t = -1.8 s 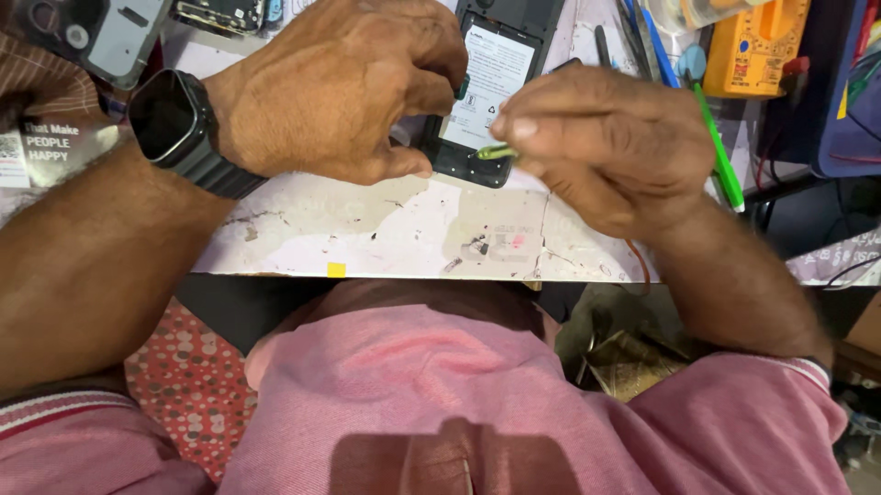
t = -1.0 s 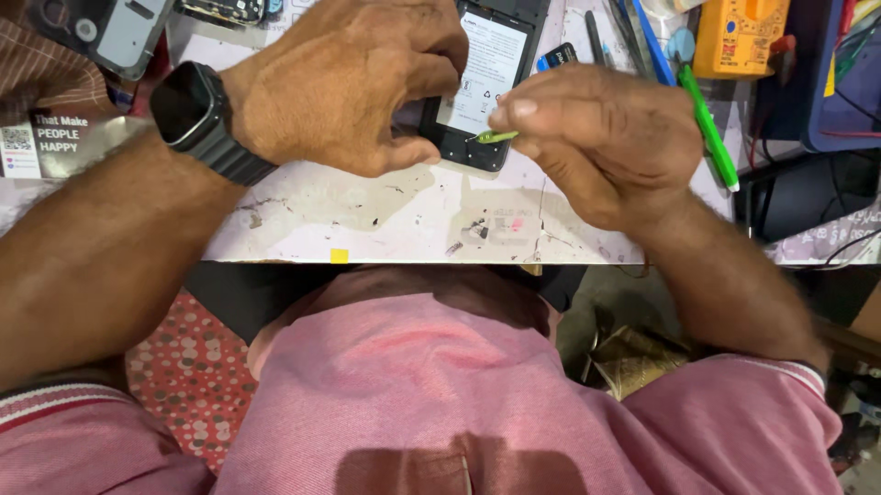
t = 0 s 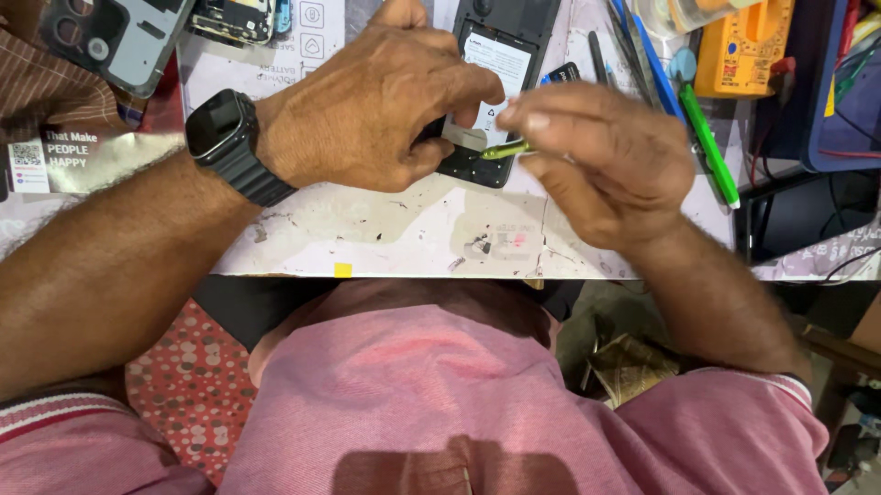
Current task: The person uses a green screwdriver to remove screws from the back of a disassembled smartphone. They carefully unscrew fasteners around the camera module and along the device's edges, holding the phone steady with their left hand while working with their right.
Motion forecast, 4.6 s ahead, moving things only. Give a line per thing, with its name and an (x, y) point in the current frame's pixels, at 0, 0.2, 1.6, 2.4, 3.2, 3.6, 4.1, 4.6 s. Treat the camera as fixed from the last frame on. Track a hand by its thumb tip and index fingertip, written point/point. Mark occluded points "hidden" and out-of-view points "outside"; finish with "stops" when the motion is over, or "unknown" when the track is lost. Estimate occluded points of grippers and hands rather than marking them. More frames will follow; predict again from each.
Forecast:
green precision screwdriver: (526, 144) (524, 145) (545, 119) (593, 145) (560, 146) (558, 148) (540, 180) (559, 163)
left hand: (440, 142)/(494, 101) (445, 140)/(493, 102) (466, 144)/(489, 113) (346, 72)/(365, 31) (436, 162)/(454, 122) (436, 163)/(450, 122) stops
right hand: (514, 157)/(528, 129) (516, 150)/(527, 119) (547, 118)/(580, 71) (609, 130)/(650, 94) (571, 147)/(627, 106) (570, 150)/(627, 111) (561, 191)/(584, 171) (584, 162)/(623, 134)

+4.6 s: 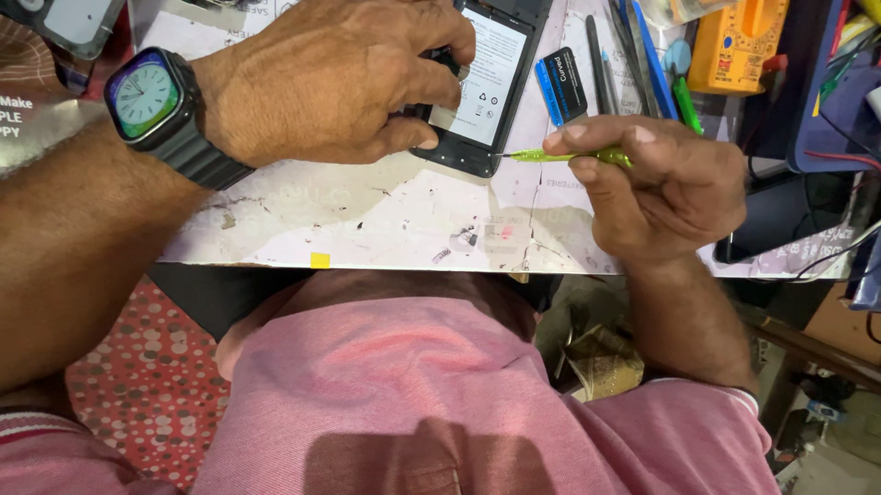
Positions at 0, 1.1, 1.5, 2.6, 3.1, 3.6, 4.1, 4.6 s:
green precision screwdriver: (564, 157) (551, 164) (547, 168) (561, 151) (556, 146) (536, 157) (551, 158) (538, 160)
left hand: (428, 148)/(444, 109) (429, 151)/(445, 109) (428, 150)/(443, 112) (422, 154)/(446, 112) (420, 155)/(444, 108) (418, 153)/(442, 108) (417, 172)/(438, 110) (425, 166)/(436, 114)
right hand: (589, 157)/(637, 131) (554, 165)/(595, 143) (538, 179)/(566, 158) (544, 159)/(571, 123) (534, 166)/(563, 123) (520, 173)/(543, 148) (524, 177)/(562, 141) (529, 164)/(566, 125)

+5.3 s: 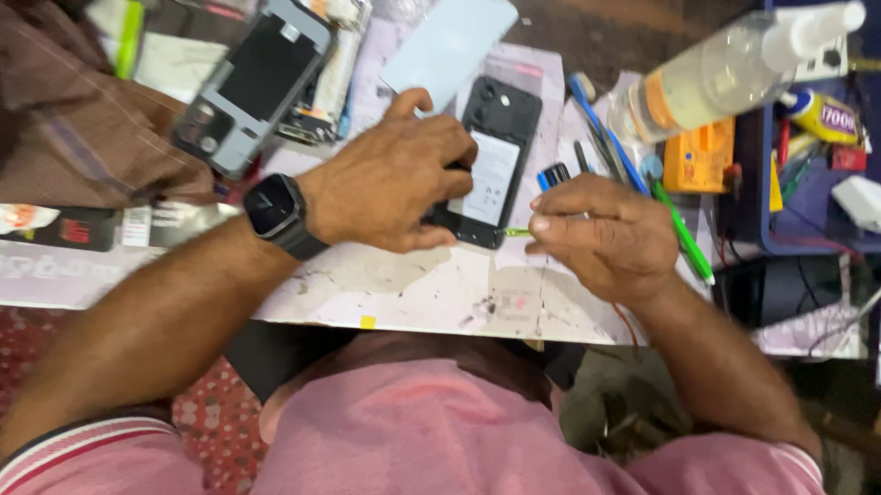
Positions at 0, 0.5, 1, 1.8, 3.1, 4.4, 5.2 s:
green precision screwdriver: (531, 231) (526, 232) (526, 222) (526, 225) (530, 210) (566, 155) (518, 199)
left hand: (447, 246)/(454, 198) (446, 237)/(449, 194) (447, 231)/(449, 190) (448, 229)/(447, 189) (452, 229)/(467, 191) (478, 219)/(463, 208) (406, 195)/(400, 187)
right hand: (527, 237)/(534, 216) (528, 234)/(530, 220) (526, 226)/(528, 214) (525, 227)/(530, 209) (540, 209)/(544, 182) (589, 138)/(609, 123) (523, 196)/(539, 163)

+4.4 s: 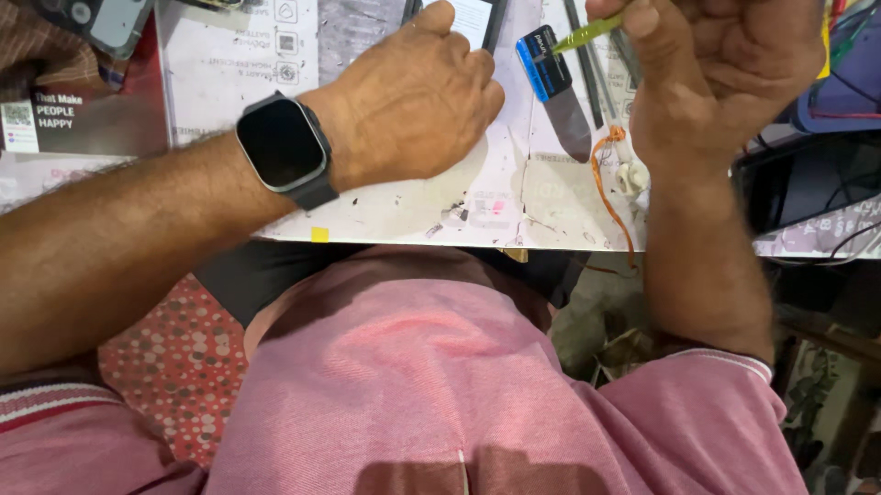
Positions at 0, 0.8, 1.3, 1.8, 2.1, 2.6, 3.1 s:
green precision screwdriver: (600, 26) (529, 93) (527, 90) (494, 129) (500, 124) stops
left hand: (468, 123)/(450, 108) (375, 87)/(366, 76) (425, 105)/(415, 90) (423, 112)/(417, 97) (414, 131)/(417, 101) (418, 131)/(418, 102) (422, 137)/(424, 101)
right hand: outside (533, 90)/(567, 37) (534, 85)/(570, 36) (485, 145)/(503, 114) (491, 147)/(508, 111) (502, 136)/(518, 103) (492, 139)/(510, 109)

